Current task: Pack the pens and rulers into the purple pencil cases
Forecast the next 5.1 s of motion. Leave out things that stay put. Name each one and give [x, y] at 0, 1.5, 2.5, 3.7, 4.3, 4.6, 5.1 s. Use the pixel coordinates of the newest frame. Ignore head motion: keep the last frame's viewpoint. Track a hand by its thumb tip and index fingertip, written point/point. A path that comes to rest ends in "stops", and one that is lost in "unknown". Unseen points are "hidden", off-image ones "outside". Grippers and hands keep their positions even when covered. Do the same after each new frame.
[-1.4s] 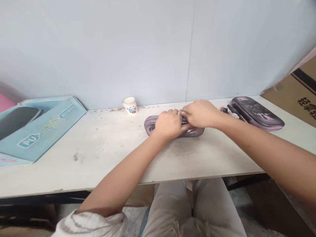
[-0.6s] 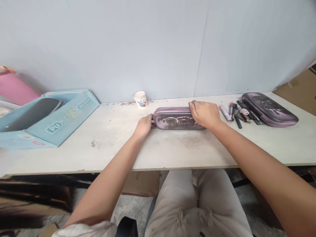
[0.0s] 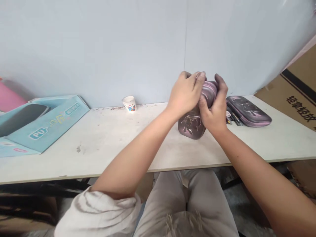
purple pencil case with rabbit design: [197, 111] [99, 134] [92, 130] stops
purple pencil case with pink lining: [248, 111] hidden [240, 105] [178, 98] [162, 97] [166, 100] [171, 102]
bunch of pens and rulers: [232, 117] [232, 117] [218, 117] [169, 117] [172, 120] stops
left hand: [199, 71]/[203, 81] [86, 131]/[87, 129] [228, 121]/[217, 108] [177, 112]/[172, 105] [160, 107]/[159, 97] [165, 109]/[168, 100] [164, 109]/[167, 99]
right hand: [199, 102]/[215, 76] [99, 134]/[102, 131] [241, 104]/[241, 102] [181, 117]/[186, 96] [189, 108]/[189, 104] [185, 110]/[185, 109] [199, 103]/[199, 104]

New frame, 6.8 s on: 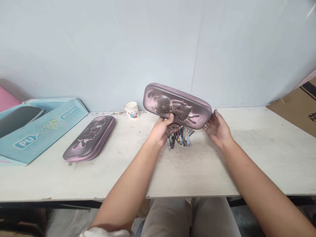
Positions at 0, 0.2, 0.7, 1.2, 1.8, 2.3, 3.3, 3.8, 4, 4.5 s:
purple pencil case with pink lining: [178, 106] [180, 108] [176, 113] [231, 116] [261, 134] [228, 127] stops
thick pale pink marker: hidden hidden hidden [172, 124] [172, 124] [174, 127] [180, 134] [173, 131] [165, 132] [152, 131]
left hand: [175, 115]/[173, 115] [175, 112]/[171, 111] [177, 112]/[171, 111] [212, 109]/[213, 114] [224, 130]/[215, 128] [180, 124]/[175, 120] [182, 130]/[185, 137] [174, 125]/[174, 140] [163, 120]/[171, 130] [146, 120]/[149, 120]
right hand: [212, 111]/[206, 115] [210, 113]/[205, 115] [198, 121]/[198, 120] [257, 119]/[249, 119] [246, 141]/[241, 132] [211, 132]/[209, 125] [180, 121]/[176, 123] [176, 126]/[173, 124] [185, 119]/[182, 117] [164, 138]/[164, 134]

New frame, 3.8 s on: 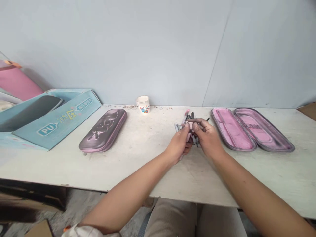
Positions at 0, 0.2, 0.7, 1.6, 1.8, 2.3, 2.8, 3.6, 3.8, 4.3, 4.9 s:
thick pale pink marker: [189, 130] [180, 130] [164, 127] [188, 129] [187, 128] [178, 125] [169, 121] [186, 127] [185, 128] [163, 125] [163, 128]
left hand: [190, 123]/[189, 139] [178, 117]/[186, 128] [158, 116]/[161, 115] [193, 134]/[194, 129] [192, 134]/[194, 129] unknown
right hand: [193, 124]/[188, 123] [202, 118]/[199, 115] [177, 135]/[176, 131] [211, 119]/[215, 115] [206, 124]/[210, 118] [178, 132]/[174, 126] [187, 122]/[187, 116] [193, 126]/[194, 127] [196, 124]/[189, 126] [184, 134]/[174, 135] [184, 134]/[176, 141]

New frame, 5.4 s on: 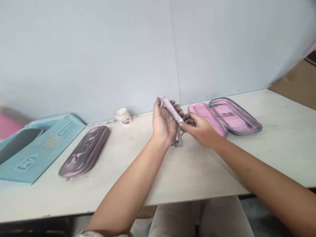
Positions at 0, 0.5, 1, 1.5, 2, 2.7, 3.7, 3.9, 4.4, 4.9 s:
thick pale pink marker: [172, 111] [235, 107] [234, 111] [234, 116] stops
black marker pen: hidden [172, 124] [172, 124] [172, 124] [171, 129] [191, 117] [230, 117] [230, 118] [228, 121] [228, 121]
slim white and pink pen: [164, 121] [164, 121] [164, 121] [164, 121] [164, 121] [164, 121] [164, 121] [164, 121] [164, 121] [181, 114]
left hand: [161, 96]/[175, 104] [238, 132]/[228, 120] [210, 128]/[208, 122] [169, 137]/[172, 130] [170, 132]/[168, 131] [194, 117]/[193, 118] [181, 119]/[181, 116] [163, 123]/[159, 122] [160, 127]/[159, 127] [171, 126]/[176, 132]
right hand: [180, 124]/[182, 123] [240, 108]/[243, 108] [234, 113]/[236, 113] [175, 140]/[175, 119] [169, 143]/[162, 119] [196, 131]/[200, 124] [234, 120]/[236, 118] [216, 120]/[218, 117] [173, 123]/[174, 122] [190, 107]/[193, 97]

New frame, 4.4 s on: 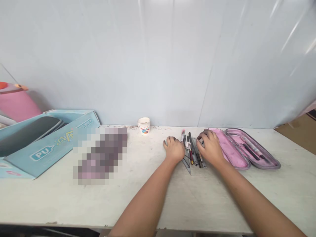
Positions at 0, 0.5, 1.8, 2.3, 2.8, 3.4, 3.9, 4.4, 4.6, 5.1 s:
slim white and pink pen: [182, 138] [209, 134] [198, 139] [198, 138] [198, 136] [186, 139] [185, 138] [192, 140] [202, 146] [206, 143]
small black pen cap: [204, 138] [204, 138] [204, 138] [204, 138] [204, 138] [204, 138] [205, 140] [209, 136] [211, 134] [202, 139]
left hand: [183, 142]/[178, 142] [202, 143]/[203, 149] [192, 136]/[190, 136] [193, 137]/[190, 136] [194, 137]/[190, 136] [190, 134]/[183, 136] [189, 133]/[183, 136] [196, 139]/[195, 137] [198, 144]/[201, 140] [199, 146]/[203, 143]
right hand: [199, 140]/[198, 139] [223, 129]/[223, 122] [210, 138]/[208, 141] [210, 137]/[208, 138] [208, 138]/[207, 139] [207, 147]/[208, 147] [209, 140]/[206, 139] unknown

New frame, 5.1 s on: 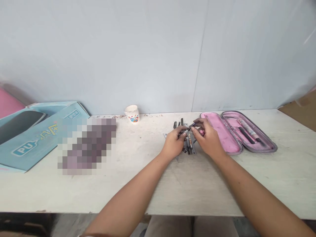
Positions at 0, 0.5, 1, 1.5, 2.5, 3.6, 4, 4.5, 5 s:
slim white and pink pen: [195, 130] [188, 134] [191, 132] [195, 125] [190, 130] [191, 128] [191, 129] [197, 117] [183, 121]
small black pen cap: [192, 126] [186, 126] [177, 120] [181, 128] hidden hidden hidden hidden hidden
left hand: [187, 135]/[191, 130] [184, 136]/[188, 128] [177, 129]/[179, 124] [178, 133]/[183, 130] [179, 135]/[184, 126] [179, 133]/[183, 125] [181, 134]/[185, 126] [183, 128]/[179, 114] [180, 125]/[183, 133]
right hand: [193, 129]/[193, 123] [187, 135]/[188, 121] [199, 134]/[198, 131] [204, 124]/[200, 122] [198, 126]/[198, 131] [197, 127]/[197, 126] [198, 126]/[200, 132] [212, 116]/[210, 129] [197, 127]/[200, 127]

